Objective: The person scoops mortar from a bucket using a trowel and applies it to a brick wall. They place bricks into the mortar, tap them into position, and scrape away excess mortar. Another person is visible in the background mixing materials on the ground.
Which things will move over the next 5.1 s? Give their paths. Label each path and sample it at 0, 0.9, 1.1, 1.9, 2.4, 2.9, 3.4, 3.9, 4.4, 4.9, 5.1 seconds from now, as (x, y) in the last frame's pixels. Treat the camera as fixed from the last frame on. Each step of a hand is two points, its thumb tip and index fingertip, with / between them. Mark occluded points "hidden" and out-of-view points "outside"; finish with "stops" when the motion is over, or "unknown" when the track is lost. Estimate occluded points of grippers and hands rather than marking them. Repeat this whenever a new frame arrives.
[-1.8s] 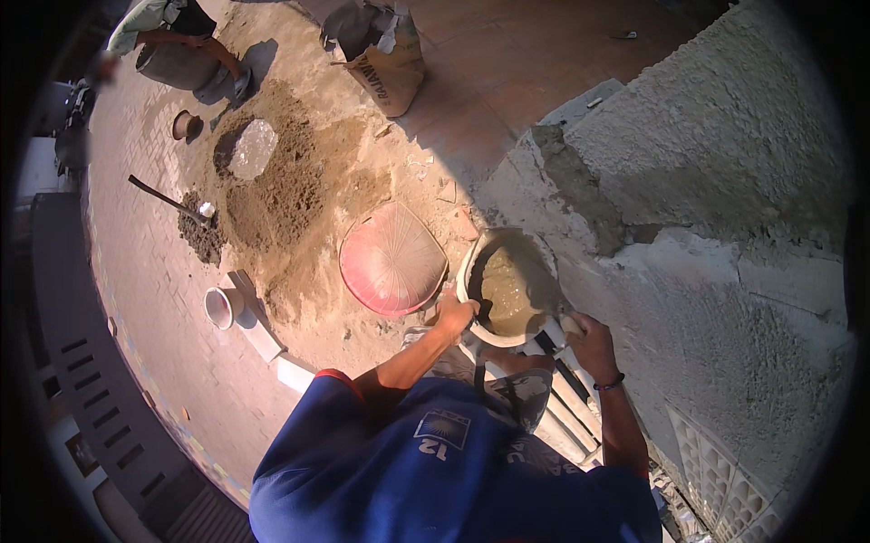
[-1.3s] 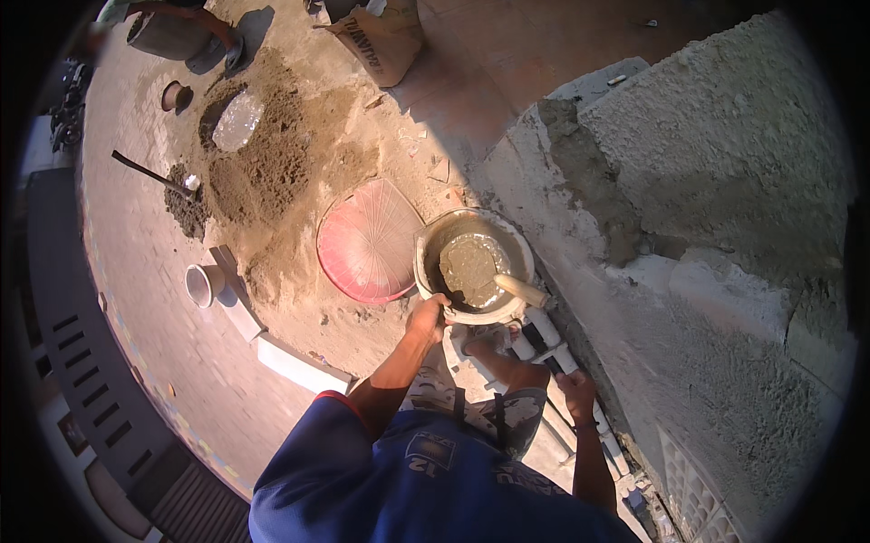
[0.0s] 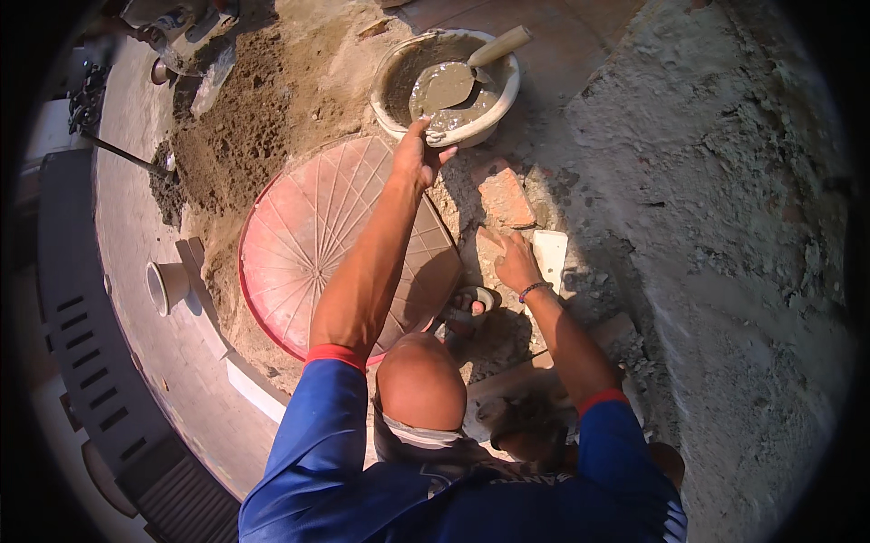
white mortar bucket: (446, 87) (446, 58) stops
wooden-handled trowel: (469, 71) (471, 47) stops
short red brick: (492, 248) (667, 392) hidden hidden hidden hidden hidden hidden hidden hidden hidden
left hand: (426, 116)/(437, 118) (580, 328)/(578, 269) unknown
right hand: (500, 261)/(501, 233) (667, 429)/(701, 377) unknown

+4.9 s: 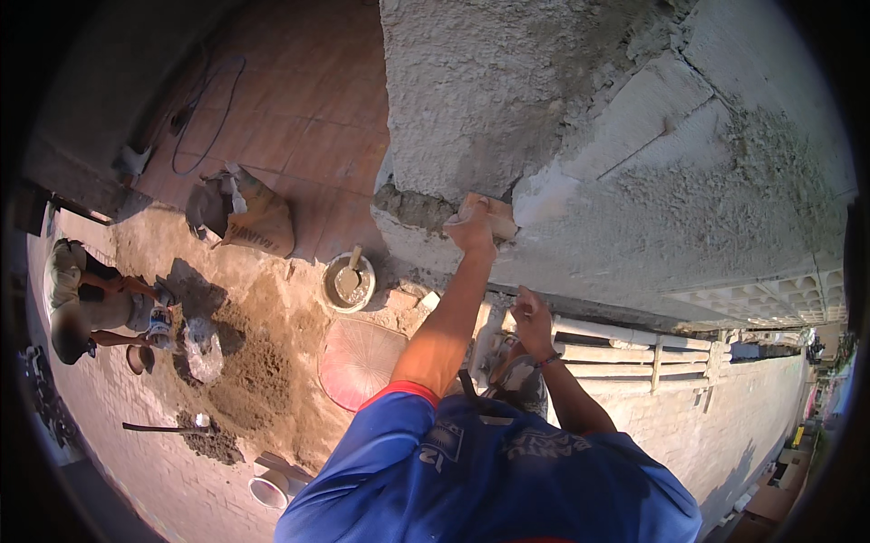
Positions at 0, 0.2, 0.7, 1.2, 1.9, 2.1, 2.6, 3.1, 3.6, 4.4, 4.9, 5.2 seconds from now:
left hand: (479, 200)/(470, 208) (479, 197)/(469, 205) (466, 199)/(468, 205) (476, 198)/(471, 201) (473, 204)/(464, 214) (475, 206)/(464, 215) (477, 204)/(469, 211) (469, 219)/(476, 201) (465, 225)/(463, 209) (461, 228)/(475, 210) (470, 232)/(480, 214) (467, 231)/(480, 214)
right hand: (515, 310)/(522, 288) (509, 304)/(515, 283) (500, 263)/(504, 247) (504, 241)/(507, 228) (494, 252)/(505, 226) (493, 255)/(506, 226) (493, 256)/(504, 230) (499, 253)/(502, 228) (493, 256)/(499, 225) (504, 253)/(510, 221) stops

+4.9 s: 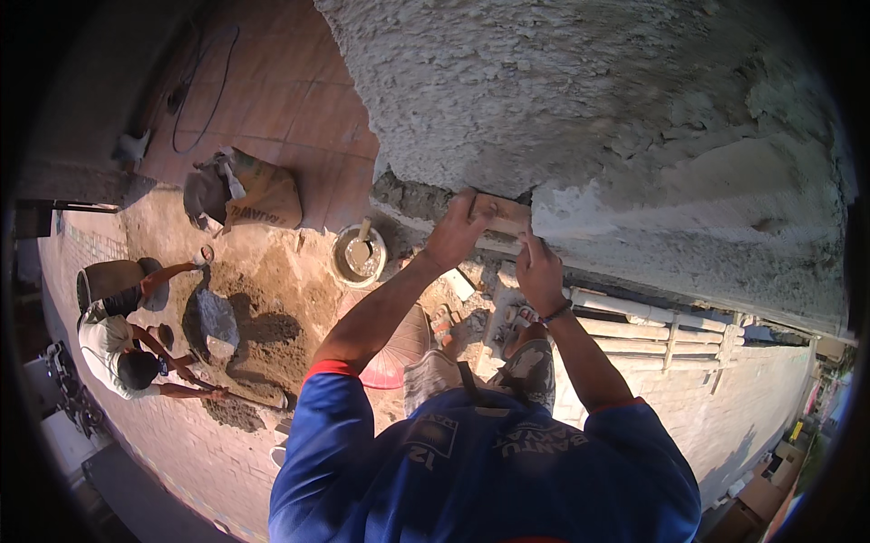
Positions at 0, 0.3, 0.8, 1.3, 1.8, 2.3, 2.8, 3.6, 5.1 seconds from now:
mortar-stained red brick: hidden hidden hidden hidden (522, 323) (522, 323) (494, 323) (453, 308) (419, 175)
left hand: (483, 226)/(494, 207) (479, 225)/(494, 208) (481, 225)/(486, 192) (440, 223)/(417, 194) (424, 356)/(409, 356) (471, 357)/(463, 357) (476, 335)/(467, 331) (463, 359)/(461, 357) (439, 172)/(392, 182)
right hand: (525, 251)/(525, 223) (525, 253)/(529, 221) (522, 252)/(527, 219) (534, 272)/(539, 240) (550, 335)/(542, 324) (559, 327)/(561, 327) (482, 320)/(481, 319) (461, 315)/(463, 302) (456, 187)/(440, 169)

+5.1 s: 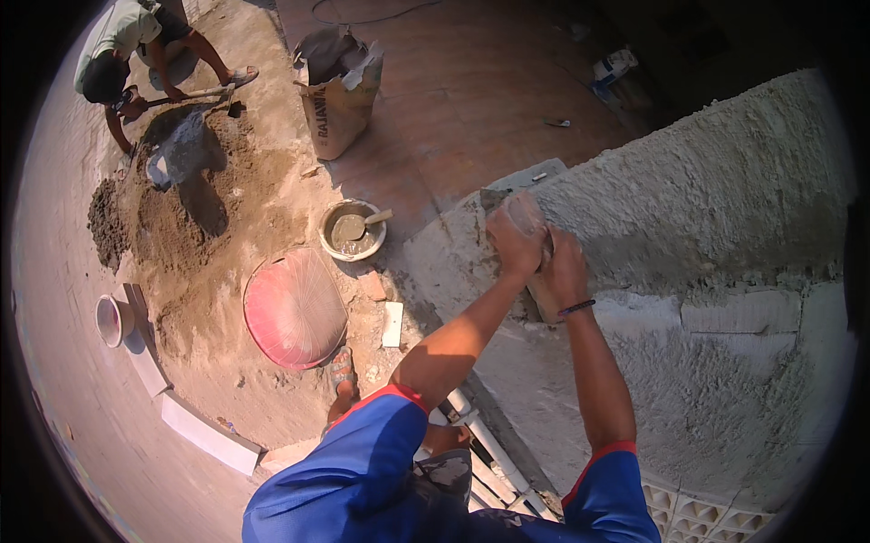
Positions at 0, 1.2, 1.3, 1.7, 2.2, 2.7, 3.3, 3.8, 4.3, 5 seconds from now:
mortar-stained red brick: (525, 217) (516, 213) (508, 224) (530, 208) (527, 223) (526, 229) (522, 228) (521, 224) (517, 229) (517, 233)
left hand: (541, 229)/(504, 202) (522, 202)/(512, 189) (519, 200)/(519, 192) (450, 178)/(447, 169) (480, 238)/(479, 235) (489, 232)/(482, 228) (514, 227)/(509, 203) (514, 228)/(512, 201) (503, 237)/(521, 206) (501, 235)/(521, 205)
right hand: (547, 247)/(549, 227) (544, 246)/(542, 215) (544, 225)/(537, 191) (546, 230)/(555, 204) (534, 239)/(543, 213) (542, 243)/(542, 222) (536, 246)/(540, 222) (536, 246)/(537, 227) (520, 247)/(529, 228) (532, 264)/(533, 252)

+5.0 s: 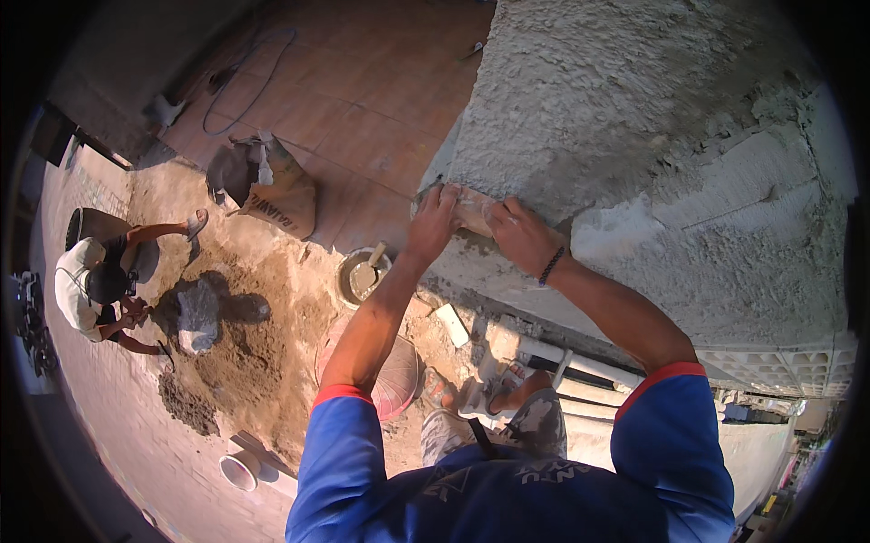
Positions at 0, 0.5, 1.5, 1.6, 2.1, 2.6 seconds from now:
left hand: (461, 221)/(456, 185) (463, 218)/(460, 182) (462, 207)/(470, 190) (464, 210)/(472, 196) stops
right hand: (501, 231)/(494, 220) (498, 228)/(495, 219) (495, 217)/(488, 201) (493, 217)/(487, 197) (527, 373)/(527, 361) (525, 362)/(525, 350)

